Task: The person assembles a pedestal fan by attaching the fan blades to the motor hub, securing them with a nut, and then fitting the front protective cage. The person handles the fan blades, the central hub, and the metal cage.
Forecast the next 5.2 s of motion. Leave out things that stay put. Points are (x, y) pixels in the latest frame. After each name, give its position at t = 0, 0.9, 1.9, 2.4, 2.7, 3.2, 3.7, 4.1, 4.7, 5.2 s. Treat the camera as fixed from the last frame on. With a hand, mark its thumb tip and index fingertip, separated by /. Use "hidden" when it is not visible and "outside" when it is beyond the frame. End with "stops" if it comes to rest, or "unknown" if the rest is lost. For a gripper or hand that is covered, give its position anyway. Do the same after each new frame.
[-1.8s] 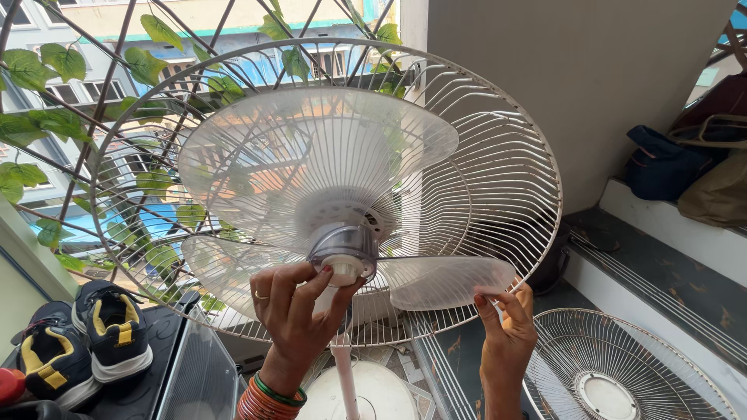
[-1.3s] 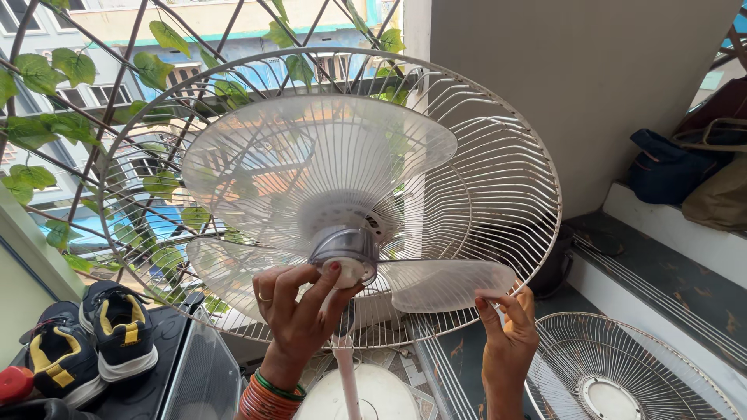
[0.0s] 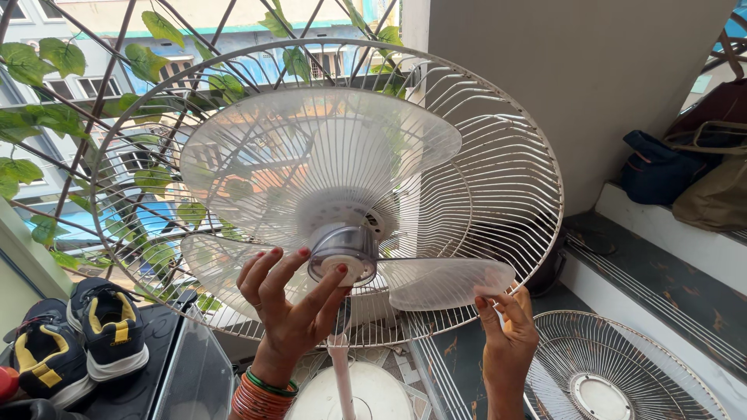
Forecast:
left hand: (350, 294)/(342, 273) (366, 283)/(331, 270) (348, 287)/(338, 269) (359, 285)/(334, 269) (352, 287)/(346, 267) (359, 283)/(333, 267) (350, 287)/(340, 266) stops

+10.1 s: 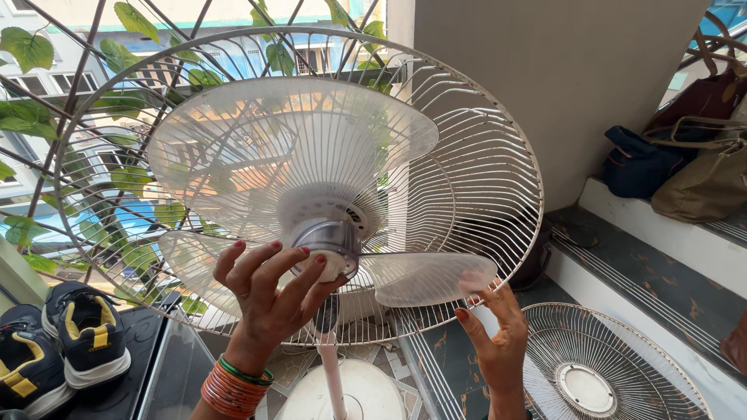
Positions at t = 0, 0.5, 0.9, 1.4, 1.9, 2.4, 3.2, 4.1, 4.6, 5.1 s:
left hand: (343, 281)/(323, 264) (331, 287)/(330, 268) (341, 280)/(321, 261) (341, 280)/(320, 261) (335, 280)/(326, 260) (343, 279)/(321, 260) (334, 272)/(325, 256) (334, 264)/(328, 261) (335, 295)/(324, 262) (341, 399)/(337, 387)
right hand: (456, 311)/(465, 285) (457, 312)/(467, 285) (456, 312)/(466, 284) (456, 312)/(472, 280) (474, 309)/(522, 269) (472, 313)/(518, 267) (470, 314)/(513, 266) outside outside outside

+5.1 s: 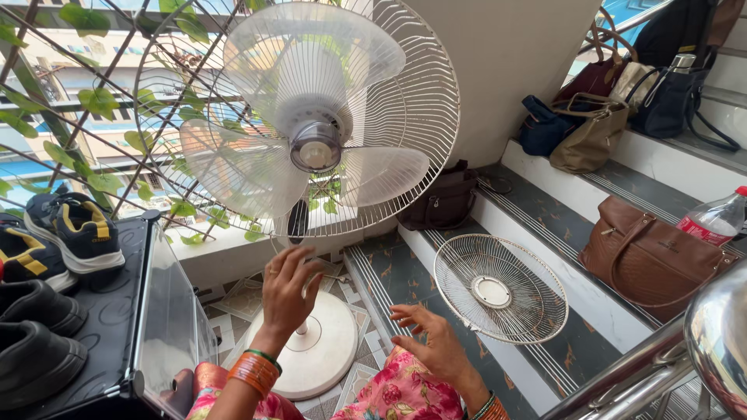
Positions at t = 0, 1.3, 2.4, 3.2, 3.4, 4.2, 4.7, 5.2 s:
left hand: (320, 274)/(317, 264) (256, 238)/(271, 235) (256, 238)/(273, 234) (228, 254)/(227, 249) (236, 243)/(234, 236) (289, 249)/(280, 242) (311, 190)/(309, 164) (313, 170)/(328, 148)
right hand: (392, 340)/(391, 306) (376, 347)/(372, 327) (375, 353)/(369, 349) (377, 353)/(372, 350) (377, 355)/(374, 352) (377, 362)/(378, 351) (387, 362)/(387, 354) (414, 249)/(423, 227)

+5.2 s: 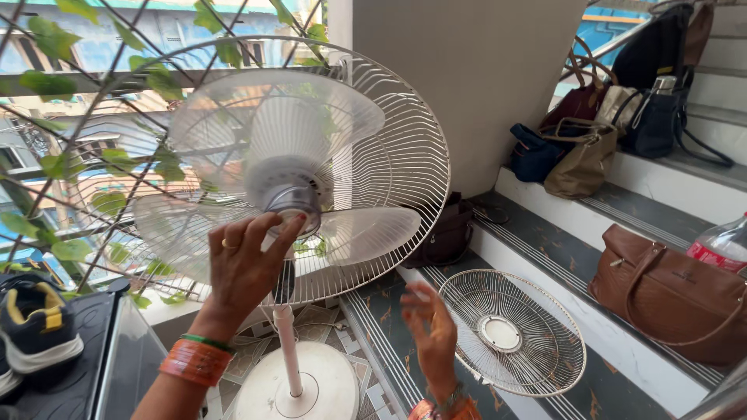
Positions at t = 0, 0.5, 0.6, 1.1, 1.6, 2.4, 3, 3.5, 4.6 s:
left hand: (285, 240)/(299, 216) (290, 238)/(307, 214) (292, 241)/(307, 216) (302, 238)/(290, 224) (306, 231)/(290, 218) (298, 238)/(303, 218) (296, 240)/(299, 217) (295, 234)/(294, 210) (296, 248)/(304, 221)
right hand: (408, 313)/(417, 287) (415, 241)/(429, 222) (415, 238)/(430, 221) (416, 242)/(422, 236) (412, 240)/(419, 233) (409, 242)/(415, 236) (409, 241)/(415, 232) (410, 244)/(418, 228) (407, 247)/(423, 228)

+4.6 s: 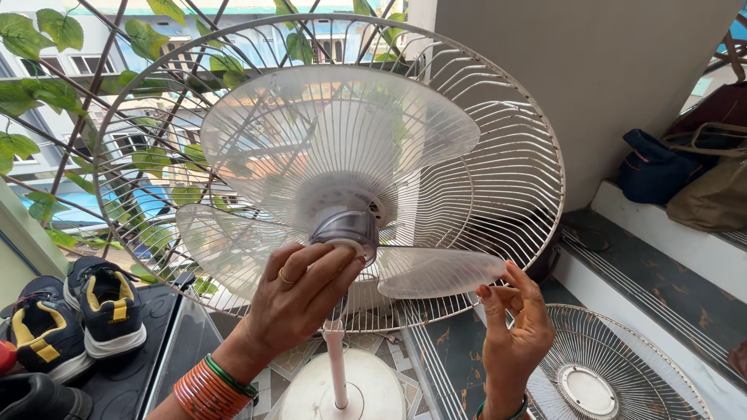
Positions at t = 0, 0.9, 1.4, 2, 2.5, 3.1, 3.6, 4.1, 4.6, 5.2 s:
left hand: (346, 284)/(357, 256) (347, 265)/(348, 243) (351, 266)/(342, 239) (346, 268)/(344, 244) (353, 270)/(343, 247) (344, 285)/(355, 263) (344, 278)/(353, 253) stops

